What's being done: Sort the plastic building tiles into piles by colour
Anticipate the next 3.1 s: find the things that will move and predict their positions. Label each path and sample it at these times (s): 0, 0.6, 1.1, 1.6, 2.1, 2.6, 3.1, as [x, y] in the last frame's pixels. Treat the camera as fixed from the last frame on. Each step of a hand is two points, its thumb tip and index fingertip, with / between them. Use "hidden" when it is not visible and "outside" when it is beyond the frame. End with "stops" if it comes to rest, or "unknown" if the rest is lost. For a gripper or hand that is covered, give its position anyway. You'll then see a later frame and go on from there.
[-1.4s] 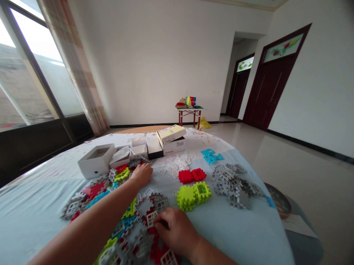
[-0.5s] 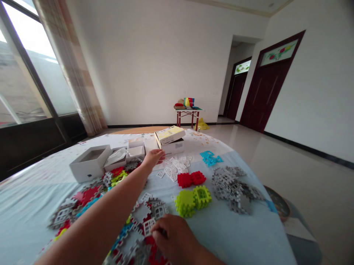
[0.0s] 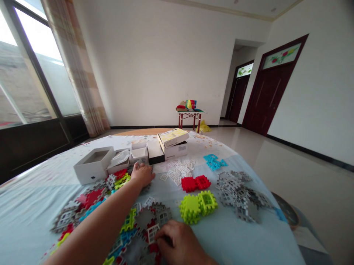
small white window piece: hidden hidden hidden hidden [153, 198] [153, 185] [167, 168]
left hand: [156, 174]/[153, 173] [150, 187]/[148, 188] [154, 199]/[157, 197] unknown

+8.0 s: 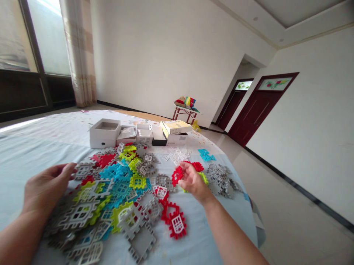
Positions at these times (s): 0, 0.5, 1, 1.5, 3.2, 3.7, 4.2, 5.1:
red plastic tile: [178, 175] [191, 162] [188, 165] hidden hidden hidden hidden hidden
red toothed tile: [177, 225] [177, 225] [177, 225] [177, 225] [177, 225] [177, 225] [177, 225] [171, 198]
grey plastic tile: [162, 180] [162, 180] [162, 180] [162, 180] [174, 178] [224, 174] hidden hidden
right hand: [179, 183]/[180, 166] [190, 161]/[195, 156] [187, 163]/[191, 161] [164, 192]/[164, 187] [181, 180]/[177, 178] [228, 175]/[226, 171] [193, 185]/[190, 181] [166, 193]/[172, 189]

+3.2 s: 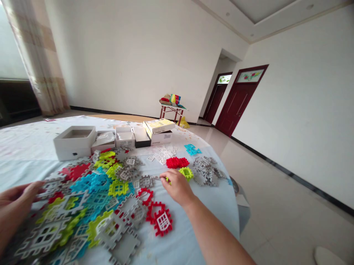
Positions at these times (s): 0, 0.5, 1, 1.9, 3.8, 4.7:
red toothed tile: [163, 222] [163, 222] [163, 222] [154, 199] [183, 161] hidden
grey plastic tile: [158, 178] [208, 166] hidden hidden hidden hidden
right hand: [163, 179]/[159, 178] [210, 166]/[208, 162] [176, 182]/[173, 178] [149, 195]/[156, 190] [180, 161]/[180, 153] [153, 181]/[153, 185]

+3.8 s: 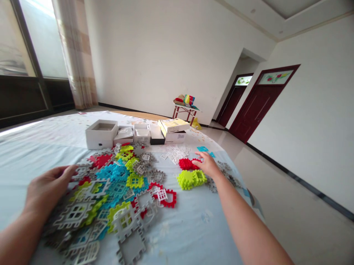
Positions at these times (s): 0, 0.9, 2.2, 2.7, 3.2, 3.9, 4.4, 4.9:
red square frame tile: [169, 198] [169, 198] [163, 190] [164, 191] [199, 161] [195, 163] hidden hidden
right hand: [193, 163]/[194, 154] [167, 179]/[166, 183] [161, 201]/[161, 176] [164, 205]/[163, 182] [199, 162]/[201, 154] [162, 189]/[159, 182] [162, 195]/[161, 195] [157, 204]/[154, 187]

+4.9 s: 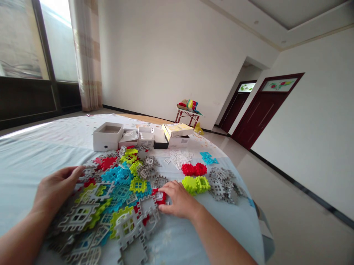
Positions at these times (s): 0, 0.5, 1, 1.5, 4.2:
red frame tile: [159, 197] [159, 198] [164, 189] [193, 167] hidden
right hand: [160, 209]/[158, 191] [158, 210]/[155, 193] [168, 200]/[161, 183] [194, 170]/[189, 158] [195, 183]/[194, 174]

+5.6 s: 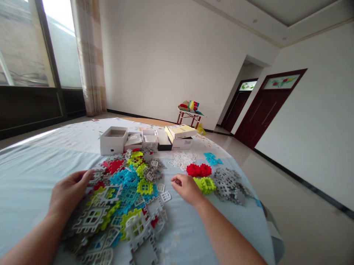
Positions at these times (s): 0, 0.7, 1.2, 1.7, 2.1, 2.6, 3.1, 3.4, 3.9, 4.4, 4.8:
white square window piece: [165, 196] [165, 196] [165, 196] [165, 196] [165, 196] [170, 188] [170, 184] [176, 177] hidden hidden hidden
left hand: [97, 172]/[94, 173] [154, 184]/[154, 180] [170, 196]/[166, 195] unknown
right hand: [174, 180]/[172, 179] [176, 198]/[173, 199] [180, 202]/[176, 202] [179, 200]/[175, 200] [179, 200]/[175, 201] [179, 203]/[175, 202] stops

